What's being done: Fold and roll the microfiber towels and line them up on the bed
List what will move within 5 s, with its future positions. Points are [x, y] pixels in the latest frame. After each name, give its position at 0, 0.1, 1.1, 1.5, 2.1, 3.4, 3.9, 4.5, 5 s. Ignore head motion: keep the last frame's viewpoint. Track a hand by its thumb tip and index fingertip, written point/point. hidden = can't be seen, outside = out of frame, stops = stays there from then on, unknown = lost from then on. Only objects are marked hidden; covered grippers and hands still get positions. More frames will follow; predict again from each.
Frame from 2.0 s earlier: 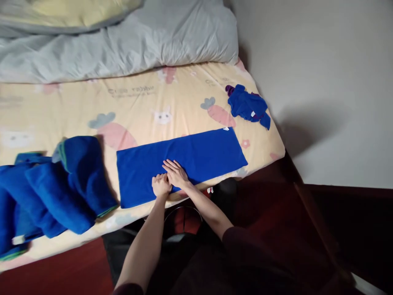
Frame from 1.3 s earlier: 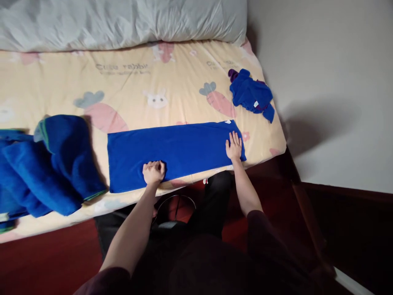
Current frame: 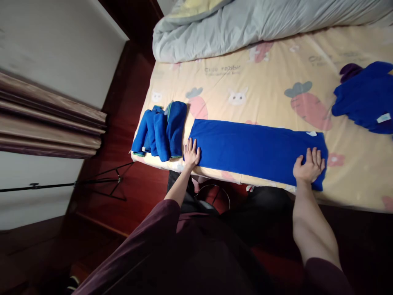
blue microfiber towel: [247, 150] [247, 150] [247, 150] [247, 150] [247, 150] [238, 150] stops
left hand: [199, 148]/[195, 139] [200, 149]/[197, 140] [219, 142]/[220, 133] [220, 149]/[223, 139] stops
right hand: [301, 157]/[308, 149] [301, 157]/[308, 149] [301, 158]/[307, 149] [304, 159]/[308, 149] [219, 135]/[222, 127] [323, 130]/[320, 130] [306, 134]/[315, 127] [308, 171]/[317, 161] [316, 189]/[331, 186]

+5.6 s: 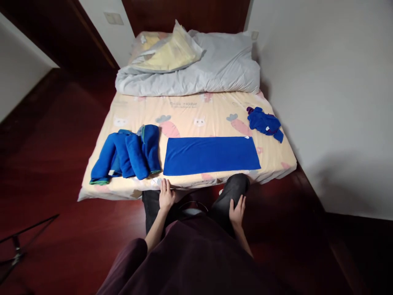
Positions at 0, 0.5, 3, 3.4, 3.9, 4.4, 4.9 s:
blue microfiber towel: [211, 155] [211, 155] [212, 155] [214, 154] [219, 146] [245, 121] [245, 132]
left hand: [174, 190]/[168, 179] [173, 194]/[170, 182] [215, 137]/[215, 136] [215, 132]/[216, 131] [219, 107]/[221, 107] [219, 74]/[215, 70] [213, 87]/[212, 83]
right hand: [232, 201]/[240, 195] [216, 177]/[216, 175] unknown

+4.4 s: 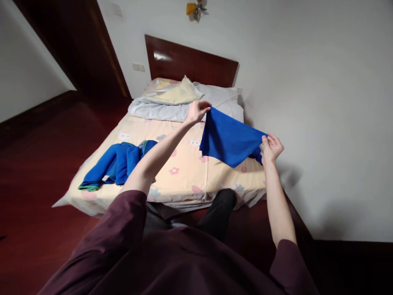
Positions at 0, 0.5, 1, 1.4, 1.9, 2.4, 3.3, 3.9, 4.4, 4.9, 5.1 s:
blue microfiber towel: [229, 138] [229, 145] [215, 152] [206, 160] [199, 140] [191, 167] [192, 171] [192, 173] stops
left hand: [213, 108]/[210, 106] [208, 115]/[208, 113] [187, 127]/[188, 125] [179, 134]/[176, 133] [178, 120]/[175, 119] [172, 182]/[172, 178] [171, 187]/[170, 186] [177, 170]/[174, 171] [178, 155]/[178, 155] stops
right hand: [263, 135]/[268, 134] [268, 135]/[271, 134] [249, 152]/[252, 150] [242, 154]/[245, 152] [225, 134]/[231, 132] [206, 181]/[211, 181] [208, 187]/[212, 187] [206, 176]/[209, 175] [206, 157]/[207, 158] unknown

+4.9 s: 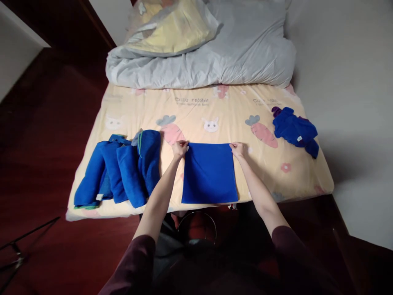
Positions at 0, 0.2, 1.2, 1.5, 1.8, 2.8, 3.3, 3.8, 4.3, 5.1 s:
left hand: [187, 144]/[187, 143] [190, 146]/[191, 144] [202, 151]/[199, 142] [199, 194]/[197, 181] [189, 205]/[188, 192] [186, 194]/[184, 188] [187, 206]/[186, 199] [184, 199]/[188, 194] [187, 194]/[185, 195] [186, 196]/[186, 195]

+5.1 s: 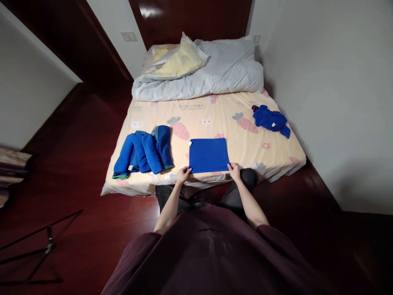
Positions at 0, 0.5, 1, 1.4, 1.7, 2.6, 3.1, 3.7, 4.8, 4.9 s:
left hand: [191, 168]/[191, 170] [190, 166]/[191, 169] [191, 171]/[191, 165] [194, 174]/[196, 167] [193, 170]/[197, 165] [190, 166]/[189, 168] [189, 165]/[189, 166] [190, 167]/[189, 168] [189, 170]/[193, 167] [190, 170]/[194, 167]

